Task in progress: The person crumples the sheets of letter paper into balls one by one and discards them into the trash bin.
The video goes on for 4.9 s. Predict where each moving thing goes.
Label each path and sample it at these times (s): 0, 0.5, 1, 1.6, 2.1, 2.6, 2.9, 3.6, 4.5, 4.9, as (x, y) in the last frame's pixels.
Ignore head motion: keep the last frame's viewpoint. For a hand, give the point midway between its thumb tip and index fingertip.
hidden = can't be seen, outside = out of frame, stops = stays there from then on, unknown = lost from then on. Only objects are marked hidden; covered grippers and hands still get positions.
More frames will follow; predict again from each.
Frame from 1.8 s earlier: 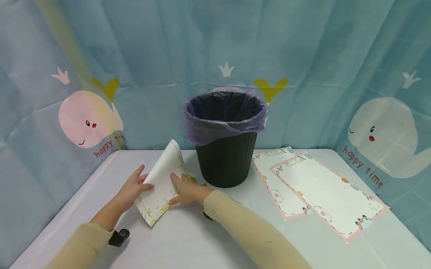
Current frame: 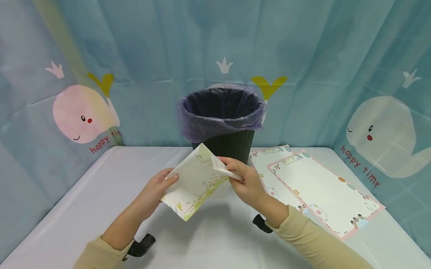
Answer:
green floral-bordered letter paper: (197, 181) (205, 181) (208, 184) (212, 184) (222, 180) (218, 172) (218, 173) (223, 161) (216, 168) (213, 169)
left hand: (174, 173) (182, 165) (200, 171) (205, 173) (216, 176) (206, 159) (210, 161) (213, 156) (201, 154) (200, 159)
right hand: (223, 173) (221, 178) (214, 177) (220, 169) (219, 176) (214, 172) (206, 176) (219, 151) (215, 170) (213, 175)

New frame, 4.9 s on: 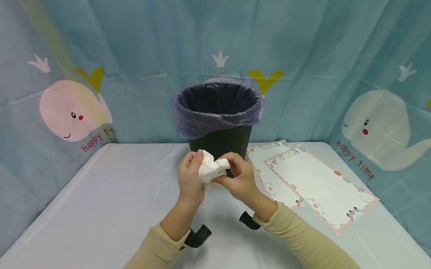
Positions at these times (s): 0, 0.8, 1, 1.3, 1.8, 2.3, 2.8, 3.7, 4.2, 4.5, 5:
green floral-bordered letter paper: (211, 167) (216, 167) (212, 160) (216, 165) (215, 170) (221, 170) (224, 167) (217, 172) (221, 167) (221, 165) (223, 172)
left hand: (198, 157) (207, 160) (204, 160) (209, 165) (211, 171) (215, 172) (212, 171) (203, 165) (207, 166) (214, 167) (209, 168)
right hand: (212, 172) (220, 155) (217, 159) (213, 172) (213, 173) (217, 177) (226, 169) (225, 169) (222, 170) (225, 167) (224, 170)

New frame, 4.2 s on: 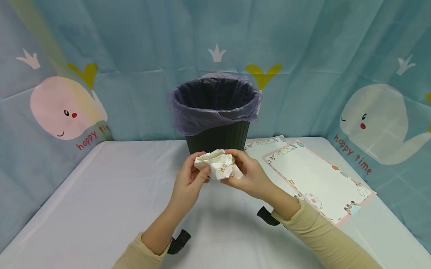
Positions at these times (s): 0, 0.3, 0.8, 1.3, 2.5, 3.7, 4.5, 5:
green floral-bordered letter paper: (218, 164) (218, 163) (221, 169) (222, 170) (228, 176) (226, 169) (225, 176) (216, 162)
left hand: (204, 164) (212, 164) (206, 166) (212, 166) (217, 175) (224, 173) (222, 179) (212, 163)
right hand: (219, 168) (223, 164) (222, 168) (219, 171) (219, 181) (220, 164) (226, 167) (220, 158)

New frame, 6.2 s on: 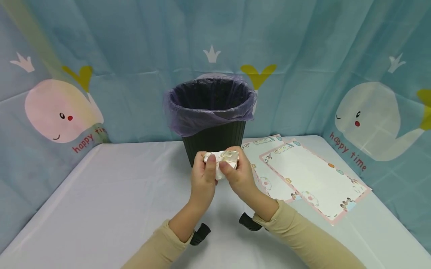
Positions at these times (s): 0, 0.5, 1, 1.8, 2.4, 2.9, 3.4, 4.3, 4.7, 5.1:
green floral-bordered letter paper: (221, 162) (218, 162) (217, 162) (219, 156) (218, 155) (215, 153) (216, 153) (218, 154) (224, 156) (212, 149)
right hand: (216, 161) (214, 158) (217, 154) (218, 154) (219, 158) (216, 153) stops

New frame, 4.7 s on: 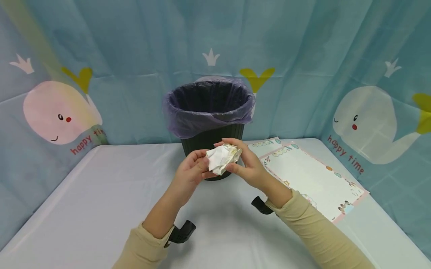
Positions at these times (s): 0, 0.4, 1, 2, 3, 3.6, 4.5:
green floral-bordered letter paper: (222, 158) (211, 151) (216, 165) (221, 165) (226, 168) (231, 153) hidden
left hand: (208, 157) (204, 158) (211, 162) (210, 166) (165, 96) (165, 99) unknown
right hand: (219, 153) (216, 154) (212, 165) (210, 169) (221, 169) (228, 154) unknown

